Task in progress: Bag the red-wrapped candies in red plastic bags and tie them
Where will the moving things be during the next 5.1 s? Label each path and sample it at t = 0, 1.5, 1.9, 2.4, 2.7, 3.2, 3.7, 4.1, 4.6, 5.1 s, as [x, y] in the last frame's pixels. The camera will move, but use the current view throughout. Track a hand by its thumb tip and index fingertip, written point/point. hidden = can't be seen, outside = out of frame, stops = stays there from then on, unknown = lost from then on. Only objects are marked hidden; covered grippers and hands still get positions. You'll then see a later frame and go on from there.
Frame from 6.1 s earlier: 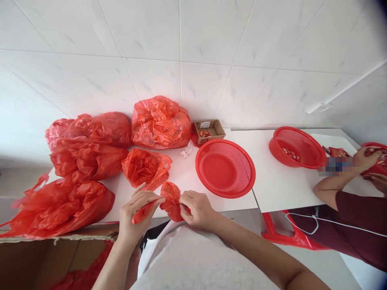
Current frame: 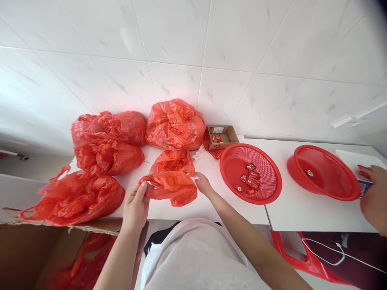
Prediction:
small red plastic bag: [173, 187] [202, 198] [209, 204] [224, 204] [223, 201] [221, 194] [219, 193] [216, 198] stops
small round wrapped candy: [239, 188] [239, 188] [239, 188] [241, 188] [237, 176] [217, 185] [217, 185] [217, 185] [217, 185] hidden
red-wrapped candy: [251, 192] [251, 192] [251, 192] hidden hidden hidden hidden [211, 191] [205, 196] hidden
red-wrapped candy: [244, 178] [244, 178] [244, 178] [244, 178] [244, 178] [244, 178] [244, 178] [244, 178] [246, 176] [213, 191]
left hand: [146, 182]/[150, 178] [179, 193]/[178, 193] [190, 194]/[190, 194] [202, 188]/[200, 192] [201, 186]/[198, 190] [201, 186]/[199, 190] [195, 184]/[194, 186] [199, 187]/[196, 178] [197, 188]/[194, 179] [201, 188]/[197, 179]

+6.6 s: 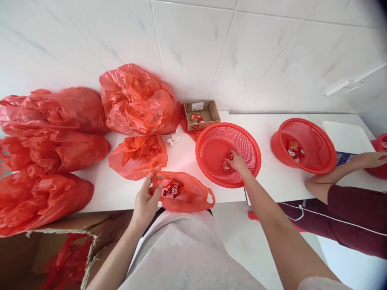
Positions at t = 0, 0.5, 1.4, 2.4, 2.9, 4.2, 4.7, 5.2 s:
small red plastic bag: [184, 192] [183, 192] [180, 197] [170, 193] [161, 200] [130, 248] [158, 217] [153, 214]
large red-wrapped candy: [227, 166] [227, 164] [226, 162] [172, 191] hidden hidden hidden hidden
left hand: [162, 183]/[159, 171] [162, 183]/[158, 169] [158, 186]/[154, 171] [145, 188]/[147, 182] [123, 200]/[124, 203] unknown
right hand: [227, 158]/[231, 151] [208, 165]/[206, 160] [225, 167]/[230, 156] [181, 191]/[179, 189] unknown

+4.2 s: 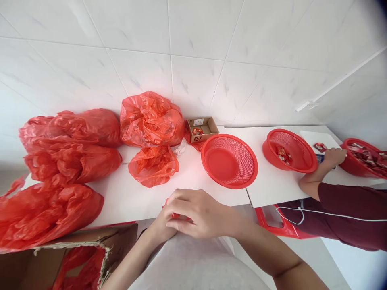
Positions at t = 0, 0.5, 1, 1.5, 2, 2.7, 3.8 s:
small red plastic bag: [177, 213] [184, 204] [180, 202] [180, 195] [182, 201] [184, 191] [177, 188]

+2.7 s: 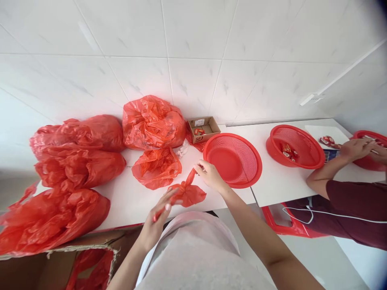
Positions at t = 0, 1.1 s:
left hand: [171, 204]/[182, 201] [180, 200]/[182, 196]
right hand: [196, 166]/[199, 173] [188, 197]/[190, 198]

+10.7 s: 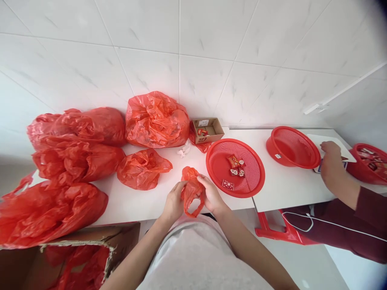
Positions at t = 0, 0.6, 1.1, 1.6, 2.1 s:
small red plastic bag: [192, 190] [180, 186] [181, 192] [182, 186] [202, 195]
left hand: [193, 194]/[191, 187] [169, 177]/[172, 177] [172, 186]/[167, 178] [168, 178]/[167, 178] [174, 191]/[177, 182]
right hand: [200, 175]/[198, 175] [191, 179]/[188, 176] [196, 174]/[192, 168] [192, 193]/[185, 188] [216, 176]/[210, 172]

